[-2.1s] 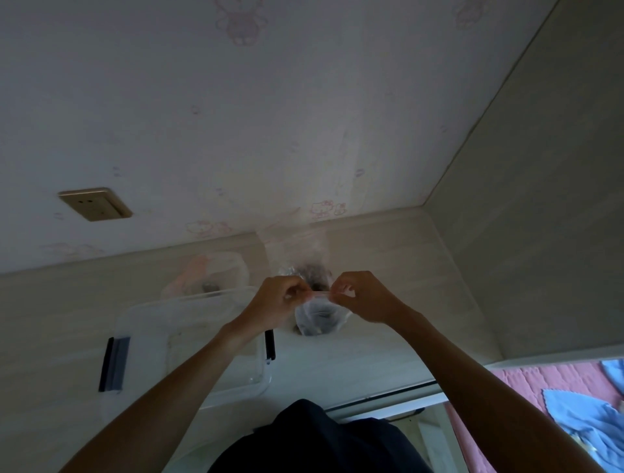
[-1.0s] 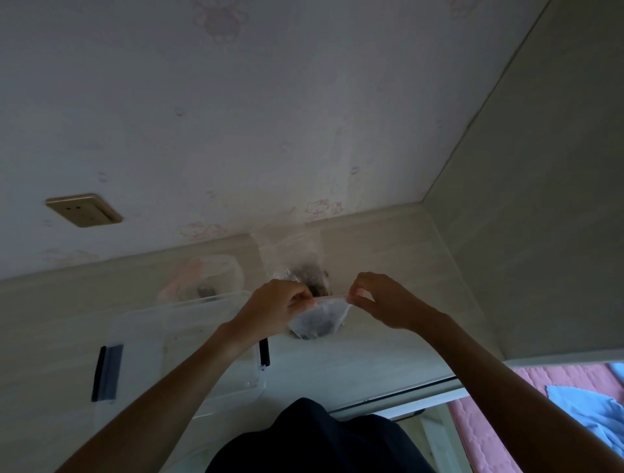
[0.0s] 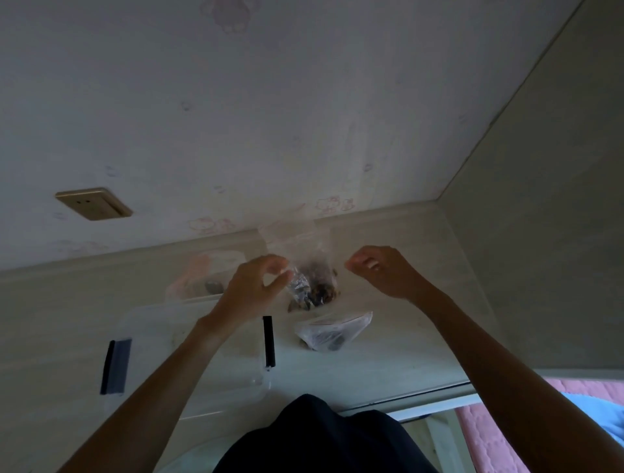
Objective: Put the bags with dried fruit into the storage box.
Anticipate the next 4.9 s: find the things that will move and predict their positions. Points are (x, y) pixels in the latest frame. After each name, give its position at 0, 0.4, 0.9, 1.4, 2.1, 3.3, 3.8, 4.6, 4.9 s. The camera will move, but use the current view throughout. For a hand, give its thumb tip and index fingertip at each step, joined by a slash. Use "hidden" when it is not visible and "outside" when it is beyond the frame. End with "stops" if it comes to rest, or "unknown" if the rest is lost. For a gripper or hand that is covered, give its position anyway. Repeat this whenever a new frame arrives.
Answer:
clear zip bag of dried fruit: (312, 284) (312, 284) (320, 295) (318, 306) (311, 308) (324, 303) stops
clear zip bag of dried fruit: (297, 246) (297, 246) (297, 246) (297, 246) (297, 246) (297, 246) (297, 246) (306, 253) (313, 250)
left hand: (294, 273)/(288, 265) (286, 254)/(270, 247) (302, 281)/(303, 281) (301, 293)/(300, 292) (308, 293)/(301, 295) (302, 296)/(300, 299) (293, 276)/(298, 276) (293, 237)/(293, 240) (302, 246)/(308, 245)
right hand: (347, 265)/(352, 268) (321, 249)/(338, 236) (348, 283)/(353, 278) (323, 291)/(321, 294) (306, 290)/(311, 296) (358, 289)/(360, 288) (345, 269)/(346, 272) (312, 235)/(336, 211) (327, 242)/(331, 225)

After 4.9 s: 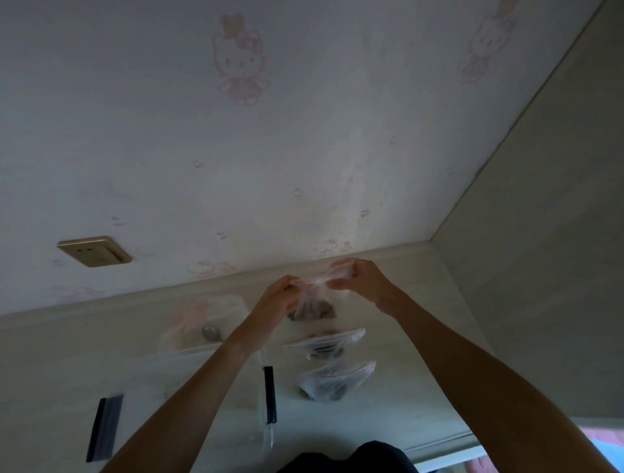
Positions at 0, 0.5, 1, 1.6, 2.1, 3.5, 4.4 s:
clear zip bag of dried fruit: (334, 381) (334, 381) (334, 381) (334, 381) (334, 381) (330, 370) (236, 360)
clear zip bag of dried fruit: (315, 296) (323, 318) (317, 325) (316, 326) (317, 325) (328, 330) hidden
left hand: (303, 291)/(310, 290) (298, 301)/(303, 302) (303, 311)/(304, 309) (301, 313)/(302, 311) (298, 314)/(298, 313) (310, 343)/(305, 352) (188, 321)/(197, 332)
right hand: (328, 287)/(331, 269) (324, 302)/(327, 302) (307, 306)/(310, 306) (307, 308)/(308, 305) (324, 307)/(325, 304) (349, 343)/(351, 345) (257, 306)/(263, 320)

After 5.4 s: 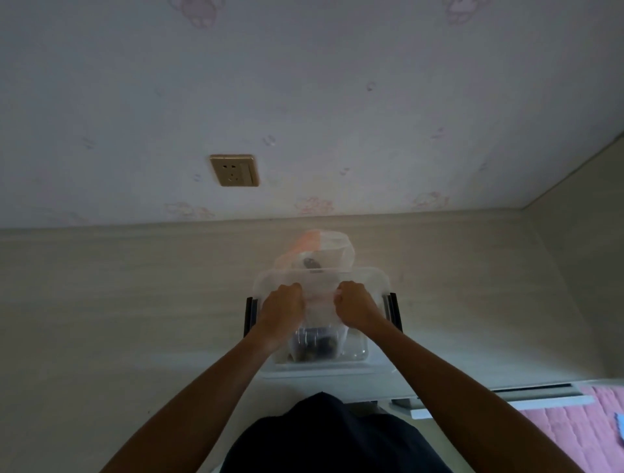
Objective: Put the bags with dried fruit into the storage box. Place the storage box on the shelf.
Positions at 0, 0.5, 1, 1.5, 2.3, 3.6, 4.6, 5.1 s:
clear zip bag of dried fruit: (317, 330) (321, 329) (321, 329) (363, 326) outside outside hidden hidden
clear plastic storage box with black latches: (322, 322) (322, 322) (324, 321) (373, 316) outside hidden hidden hidden
left hand: (298, 291)/(298, 300) (294, 286)/(283, 278) (250, 302)/(257, 319) (303, 281)/(302, 288) outside unknown
right hand: (341, 298)/(339, 304) (343, 293)/(351, 277) (383, 309)/(384, 303) (442, 327)/(439, 325) outside unknown

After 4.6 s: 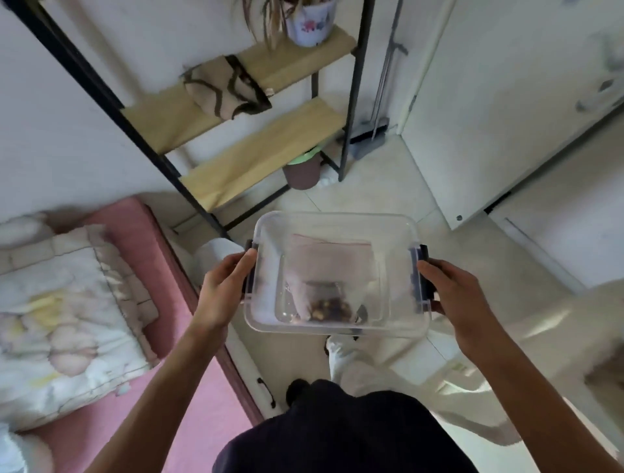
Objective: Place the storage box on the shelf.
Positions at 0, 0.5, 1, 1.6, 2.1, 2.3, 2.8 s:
clear zip bag of dried fruit: (330, 284) (409, 171) (404, 92) (364, 6) outside outside outside
clear plastic storage box with black latches: (336, 274) (419, 159) (409, 77) outside outside outside outside
left hand: (251, 250)/(262, 257) (354, 125)/(358, 135) (351, 58)/(353, 72) outside outside outside outside
right hand: (420, 263)/(409, 265) (493, 165)/(483, 165) (467, 67)/(462, 68) outside outside outside outside

